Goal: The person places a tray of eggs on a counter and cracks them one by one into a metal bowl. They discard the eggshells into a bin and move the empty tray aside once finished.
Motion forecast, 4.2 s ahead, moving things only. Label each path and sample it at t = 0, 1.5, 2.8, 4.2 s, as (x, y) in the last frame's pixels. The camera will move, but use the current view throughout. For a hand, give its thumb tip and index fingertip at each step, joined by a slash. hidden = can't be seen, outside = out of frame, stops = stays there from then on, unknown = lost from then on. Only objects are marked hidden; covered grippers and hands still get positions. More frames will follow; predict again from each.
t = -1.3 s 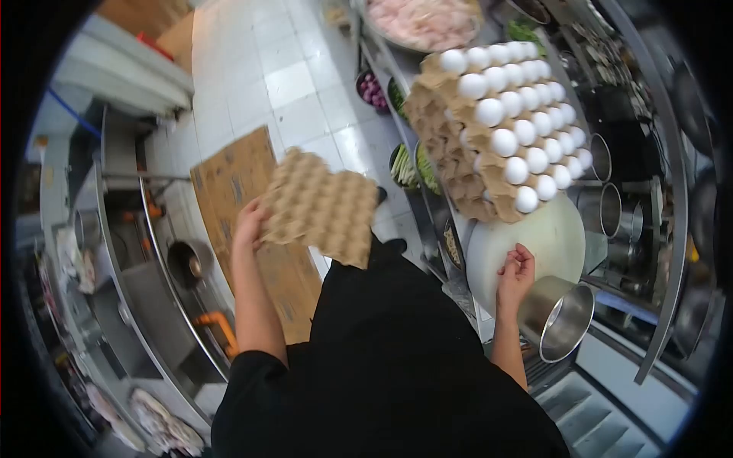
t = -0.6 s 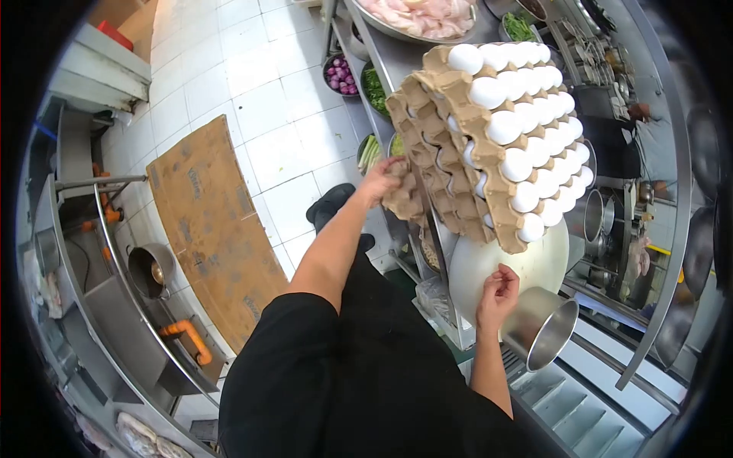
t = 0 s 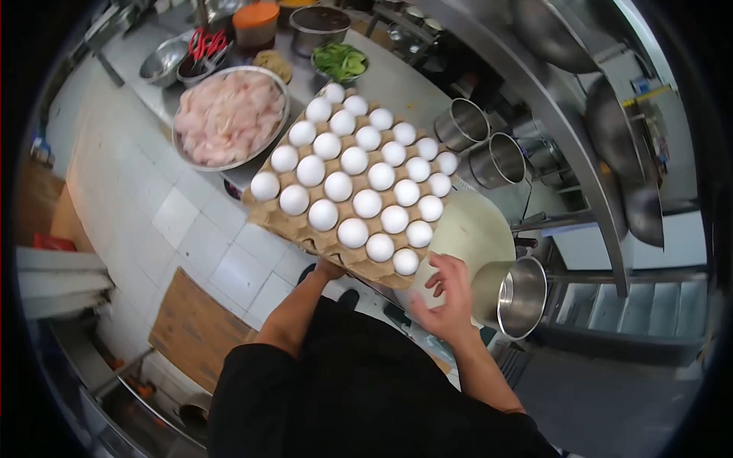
white egg: (405, 261) (535, 288) hidden hidden
white egg: (419, 234) (420, 235) (569, 285) hidden
white egg: (431, 207) (431, 207) (432, 211) (575, 286)
left hand: (355, 260)/(357, 241) (434, 250)/(459, 235) (441, 224)/(461, 208) (442, 193)/(458, 177)
right hand: (421, 280)/(437, 251) (536, 291)/(536, 286) (583, 286)/(579, 277) (588, 284)/(586, 274)

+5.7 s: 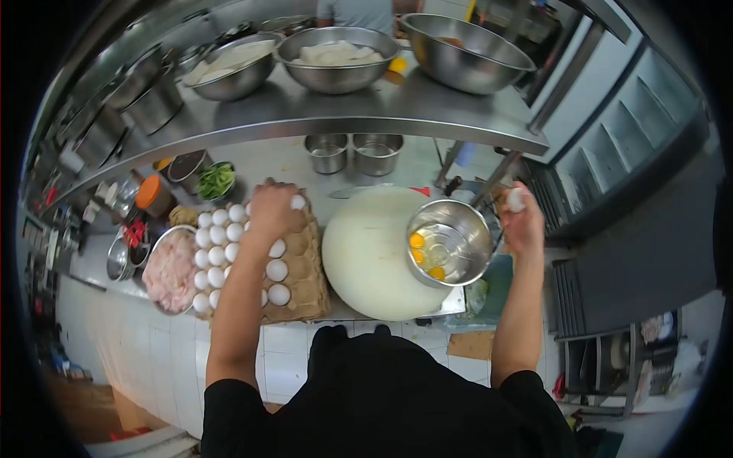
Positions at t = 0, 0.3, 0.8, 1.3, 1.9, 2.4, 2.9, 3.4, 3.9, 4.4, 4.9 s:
white egg: (515, 200) (454, 220) hidden hidden hidden hidden hidden hidden hidden hidden hidden
white egg: (297, 203) (356, 199) (453, 243) (515, 198) (533, 223) hidden hidden hidden hidden hidden hidden
white egg: (275, 205) (275, 205) (275, 205) (321, 212) (389, 224) (524, 187) (471, 217) (495, 254) hidden hidden hidden
white egg: (275, 224) (275, 224) (275, 224) (275, 224) (275, 224) (276, 224) (277, 223) (393, 239) (502, 188) (461, 220) hidden
white egg: (276, 247) (276, 247) (276, 247) (276, 247) (276, 247) (276, 247) (276, 247) (276, 247) (278, 245) (280, 227) (422, 265)
left hand: (297, 208)/(296, 192) (354, 204)/(343, 185) (455, 243)/(445, 222) (279, 202)/(266, 198) (386, 222)/(381, 212) (310, 213)/(299, 189) (277, 225)/(269, 214) (388, 238)/(384, 225) (288, 245)/(273, 233) (291, 227)/(277, 218) (423, 260)/(417, 243)
right hand: (522, 189)/(515, 181) (446, 220)/(453, 213) (452, 263)/(458, 219) (519, 186)/(512, 180) (516, 216)/(540, 202) (536, 176)/(525, 171) (462, 209)/(463, 209) (501, 237)/(517, 211) (507, 174)/(505, 169) (453, 225)/(461, 216) (500, 249)/(522, 214)

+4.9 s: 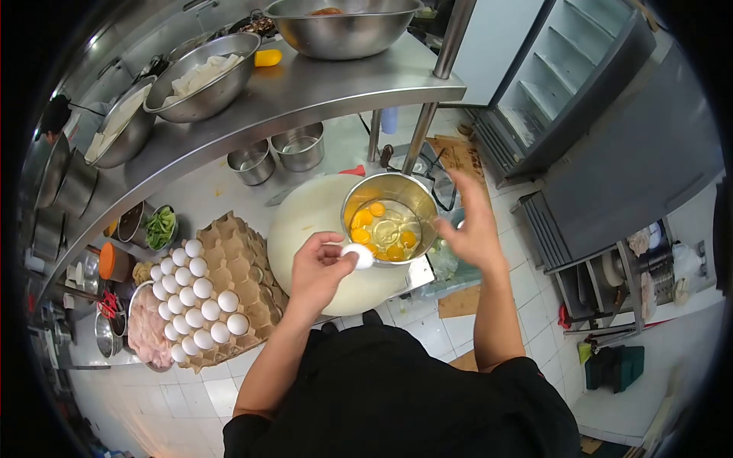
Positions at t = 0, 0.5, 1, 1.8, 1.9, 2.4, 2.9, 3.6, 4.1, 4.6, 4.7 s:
steel mixing pot: (389, 218) (389, 218) (389, 218) (389, 218) (389, 218) (359, 218) stops
white egg: (357, 255) (429, 143) (394, 192) hidden hidden hidden hidden hidden hidden hidden hidden
white egg: (228, 301) (227, 301) (228, 283) (325, 275) (323, 277) (343, 273) (430, 142) (374, 194) hidden hidden hidden
white egg: (237, 324) (237, 324) (237, 324) (237, 324) (237, 324) (237, 324) (240, 323) (308, 277) (395, 275) (442, 148) (421, 165)
left hand: (355, 252)/(345, 234) (229, 301)/(212, 289) (228, 287)/(216, 278) (325, 276)/(317, 264) (323, 278)/(314, 267) (341, 273)/(331, 261) (242, 328)/(235, 304) (303, 285)/(292, 265) (389, 261)/(373, 239) (223, 330)/(210, 306) (220, 333)/(211, 312)
right hand: (436, 216)/(451, 171) (426, 135)/(424, 130) (381, 194)/(388, 186) (460, 240)/(467, 225) (451, 221)/(456, 211) (392, 209)/(402, 175) (432, 130)/(430, 124) (355, 200)/(367, 175) (383, 275)/(366, 243) (441, 135)/(434, 129) (417, 155)/(409, 148)

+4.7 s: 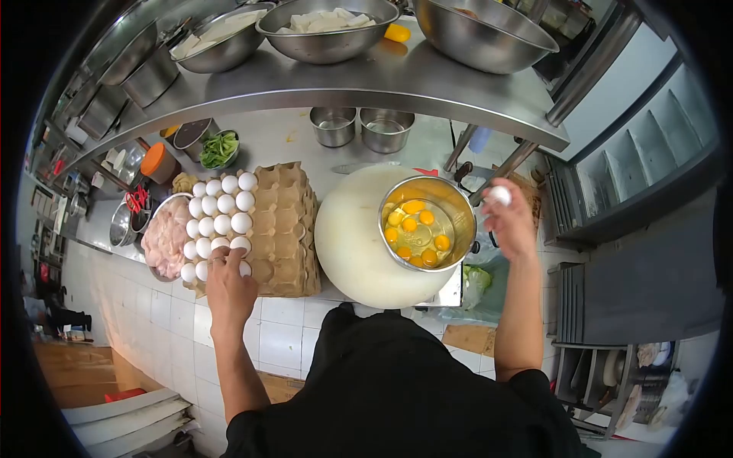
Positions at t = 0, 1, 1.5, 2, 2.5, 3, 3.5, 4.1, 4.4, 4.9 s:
white egg: (243, 269) (378, 243) (436, 250) (510, 182) (433, 201) hidden hidden hidden hidden hidden
white egg: (240, 245) (240, 245) (240, 245) (243, 247) (270, 228) (439, 259) (523, 184) (458, 199) (487, 267) hidden
white egg: (242, 222) (242, 222) (242, 222) (242, 222) (242, 222) (242, 222) (244, 224) (318, 211) (446, 250) (508, 183)
left hand: (241, 273)/(241, 249) (378, 251)/(371, 229) (436, 253)/(428, 227) (239, 260)/(240, 232) (273, 238)/(261, 215) (431, 263)/(428, 238) (236, 233)/(245, 209) (322, 218)/(316, 195) (443, 251)/(437, 216) (239, 207)/(238, 184)
right hand: (501, 186)/(496, 176) (479, 188)/(496, 170) (439, 265)/(431, 230) (516, 170)/(512, 161) (425, 202)/(433, 191) (442, 280)/(452, 227) (526, 174)/(523, 165) (443, 196)/(461, 175) (479, 250)/(495, 214) (511, 174)/(509, 165)

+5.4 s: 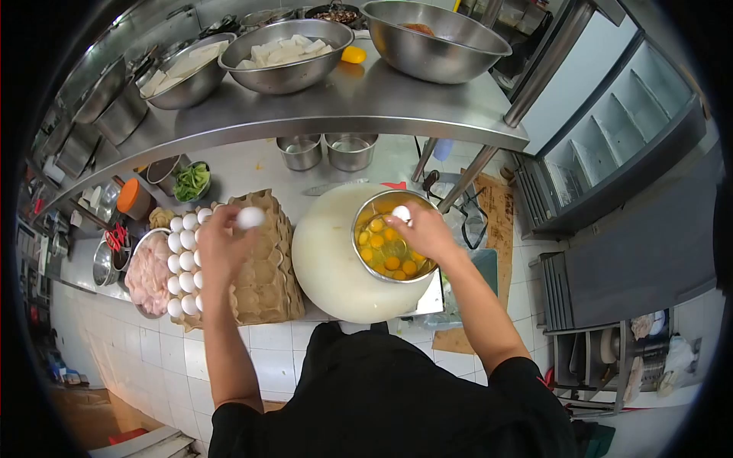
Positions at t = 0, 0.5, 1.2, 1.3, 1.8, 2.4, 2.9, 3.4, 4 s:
white egg: (250, 218) (423, 252) (471, 203) (441, 211) (418, 207) hidden hidden hidden hidden
white egg: (222, 213) (222, 213) (222, 213) (220, 212) (349, 214) (471, 209) (477, 197) (468, 207) hidden
white egg: (205, 215) (205, 215) (205, 215) (205, 215) (205, 215) (205, 215) (205, 215) (274, 200) (501, 184)
left hand: (253, 228)/(239, 212) (422, 257)/(415, 240) (216, 218)/(218, 201) (219, 219)/(219, 200) (348, 223)/(338, 207) (398, 238)/(381, 207) (216, 212)/(198, 203) (278, 197)/(274, 189) (251, 197)/(229, 178)
right hand: (392, 217)/(403, 205) (460, 250)/(476, 214) (477, 191)/(470, 182) (431, 208)/(426, 202) (404, 209)/(417, 182) (462, 210)/(471, 188) (493, 184)/(483, 177) (453, 200)/(471, 183) (500, 173)/(502, 166)

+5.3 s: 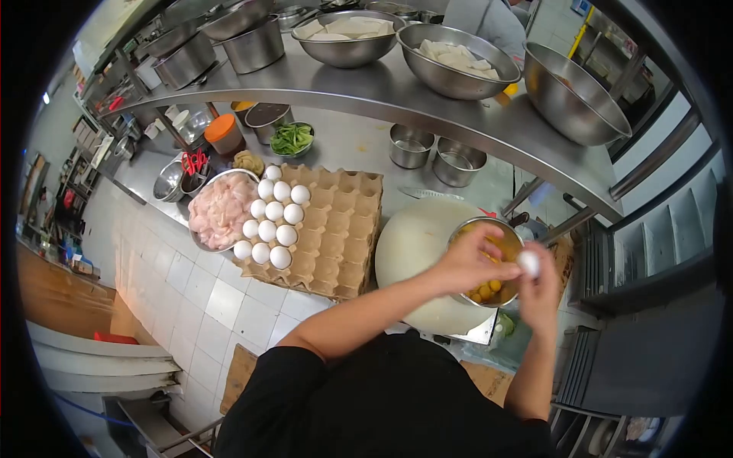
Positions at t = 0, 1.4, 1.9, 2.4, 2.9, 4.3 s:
white egg: (300, 195) (502, 287) (583, 247) (473, 250) hidden hidden
white egg: (293, 213) (293, 213) (294, 211) (385, 223) hidden (538, 303)
left hand: (507, 266)/(500, 239) (512, 285)/(507, 270) (301, 217)/(287, 201) (390, 223)/(382, 212) (504, 291)/(502, 275) (296, 249)/(279, 237)
right hand: (523, 263)/(531, 238) (495, 309)/(509, 267) (586, 239)/(584, 230) (489, 256)/(501, 245) (498, 315)/(510, 278) (549, 278)/(571, 254)

